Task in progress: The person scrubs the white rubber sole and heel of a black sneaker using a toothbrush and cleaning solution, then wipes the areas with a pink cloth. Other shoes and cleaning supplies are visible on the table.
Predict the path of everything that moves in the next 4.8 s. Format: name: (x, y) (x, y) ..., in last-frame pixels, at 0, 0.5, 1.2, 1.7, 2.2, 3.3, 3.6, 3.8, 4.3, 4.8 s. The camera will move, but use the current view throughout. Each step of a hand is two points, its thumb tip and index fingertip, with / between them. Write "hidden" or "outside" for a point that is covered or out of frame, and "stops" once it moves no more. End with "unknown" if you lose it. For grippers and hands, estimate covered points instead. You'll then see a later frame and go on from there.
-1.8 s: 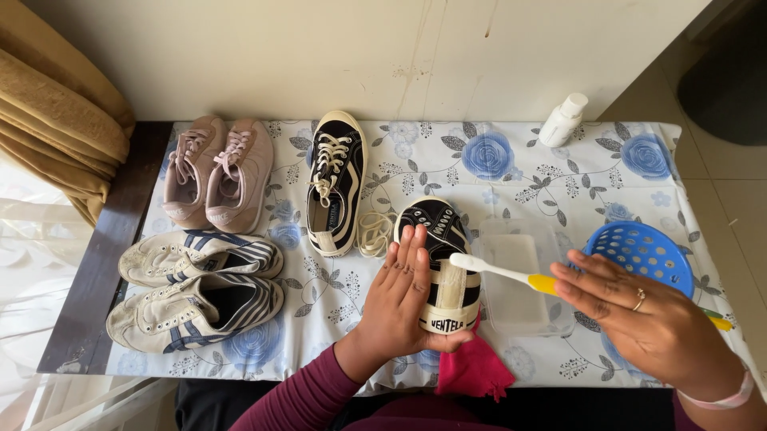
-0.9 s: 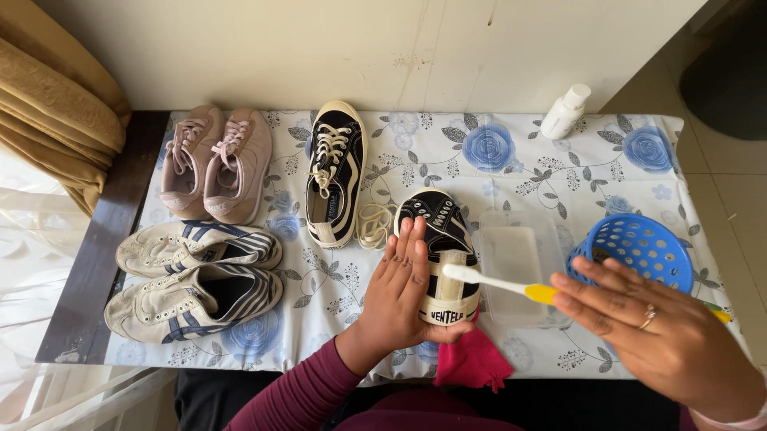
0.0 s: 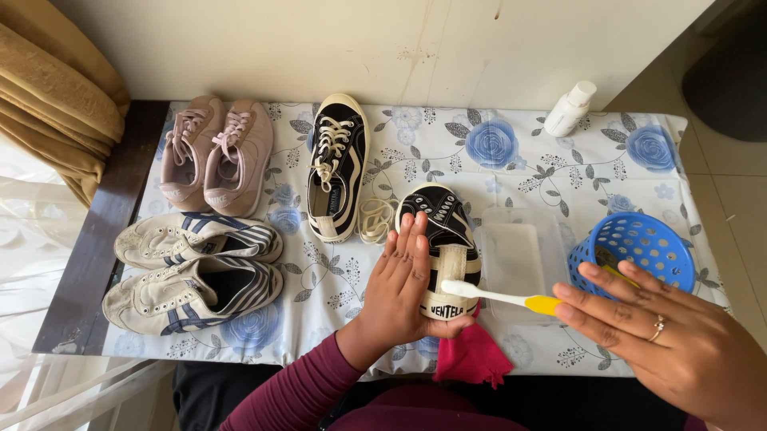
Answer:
yellow and white toothbrush: (541, 305) (528, 317) (548, 304) (541, 300) (541, 276) (538, 298) (536, 301) (535, 297) (535, 277) (520, 299)
right hand: (609, 326)/(564, 307) (590, 332)/(544, 318) (607, 323)/(567, 306) (595, 321)/(558, 304) (582, 301)/(559, 278) (590, 318)/(555, 301) (585, 320)/(554, 302) (587, 315)/(554, 299) (590, 293)/(555, 280) (584, 309)/(539, 305)

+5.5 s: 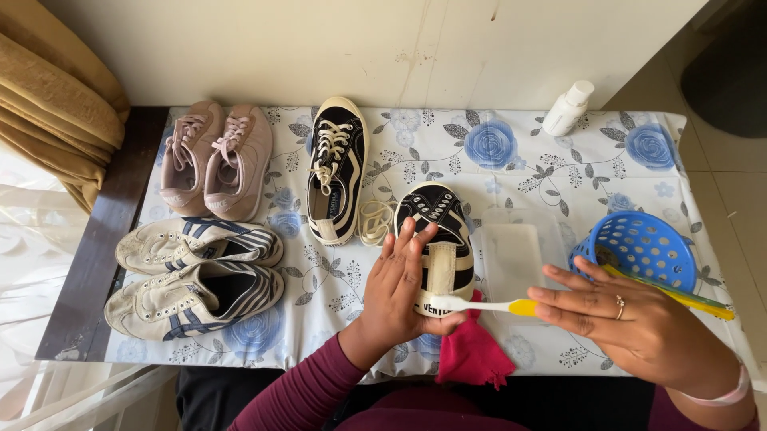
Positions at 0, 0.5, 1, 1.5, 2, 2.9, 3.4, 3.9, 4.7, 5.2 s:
black sneaker without laces: (437, 248) (437, 248) (438, 248) (443, 250) (454, 252) (489, 261) (481, 264) (468, 267) (447, 261) (448, 259)
yellow and white toothbrush: (523, 308) (539, 292) (519, 304) (536, 279) (545, 263) (558, 272) (544, 289) stops
pink cloth: (473, 354) (473, 354) (473, 354) (473, 354) (473, 354) (473, 354) (460, 365) (465, 365) (465, 286) (470, 288)
left hand: (470, 319)/(415, 243) (470, 321)/(418, 241) (470, 323)/(417, 249) (475, 326)/(419, 249) (487, 330)/(437, 258) (532, 337)/(498, 275) (519, 333)/(471, 264) (510, 331)/(458, 262) (491, 340)/(439, 264) (495, 337)/(448, 272)
right hand: (577, 320)/(540, 309) (596, 302)/(559, 293) (577, 312)/(535, 306) (583, 298)/(554, 283) (561, 305)/(550, 265) (542, 312)/(531, 283) (463, 323)/(478, 274) (474, 319)/(476, 289) (451, 302)/(456, 271) (470, 285)/(465, 275)

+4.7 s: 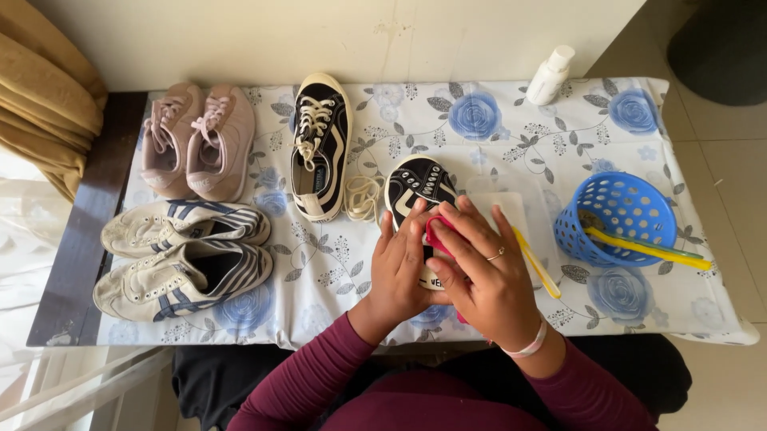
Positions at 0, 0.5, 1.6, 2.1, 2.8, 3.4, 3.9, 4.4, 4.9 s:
black sneaker without laces: (424, 218) (426, 217) (431, 220) (428, 221) (425, 220) (425, 219) (418, 218) (417, 219) (405, 221)
pink cloth: (446, 245) (450, 248) (457, 280) (463, 295) (458, 296) (457, 296) (426, 300) (429, 302) (443, 294)
left hand: (471, 293)/(416, 220) (475, 291)/(424, 226) (466, 291)/(417, 228) (468, 293)/(413, 235) (462, 294)/(406, 232) (462, 295)/(413, 232) (450, 293)/(397, 230) (450, 293)/(392, 230) (422, 302)/(393, 255)
right hand: (430, 257)/(432, 225) (448, 240)/(443, 231) (468, 245)/(447, 265) (483, 255)/(458, 274) (463, 260)/(458, 275) (463, 259)/(461, 273) (433, 272)/(419, 285) (431, 264)/(423, 282) (447, 243)/(443, 239)

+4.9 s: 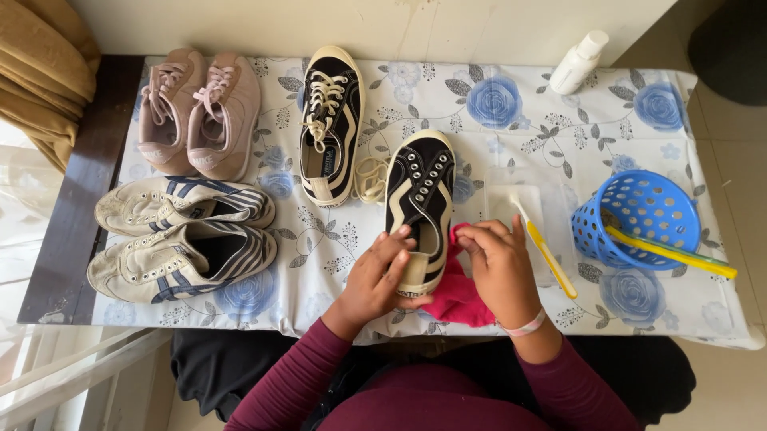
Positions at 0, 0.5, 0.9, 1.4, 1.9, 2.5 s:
yellow and white toothbrush: (541, 243) (541, 243) (541, 243) (589, 218) (591, 215) (611, 216)
pink cloth: (457, 291) (453, 290) (461, 285) (480, 245) stops
left hand: (435, 299)/(410, 250) (435, 298)/(427, 261) (471, 305)/(457, 252) (542, 294)/(533, 231) (545, 286)/(523, 212) (549, 274)/(515, 207)
right hand: (463, 237)/(459, 233) (457, 256)/(453, 242) (463, 264)/(455, 243) (542, 263)/(542, 231) (552, 267)/(544, 233) (551, 261)/(551, 228)

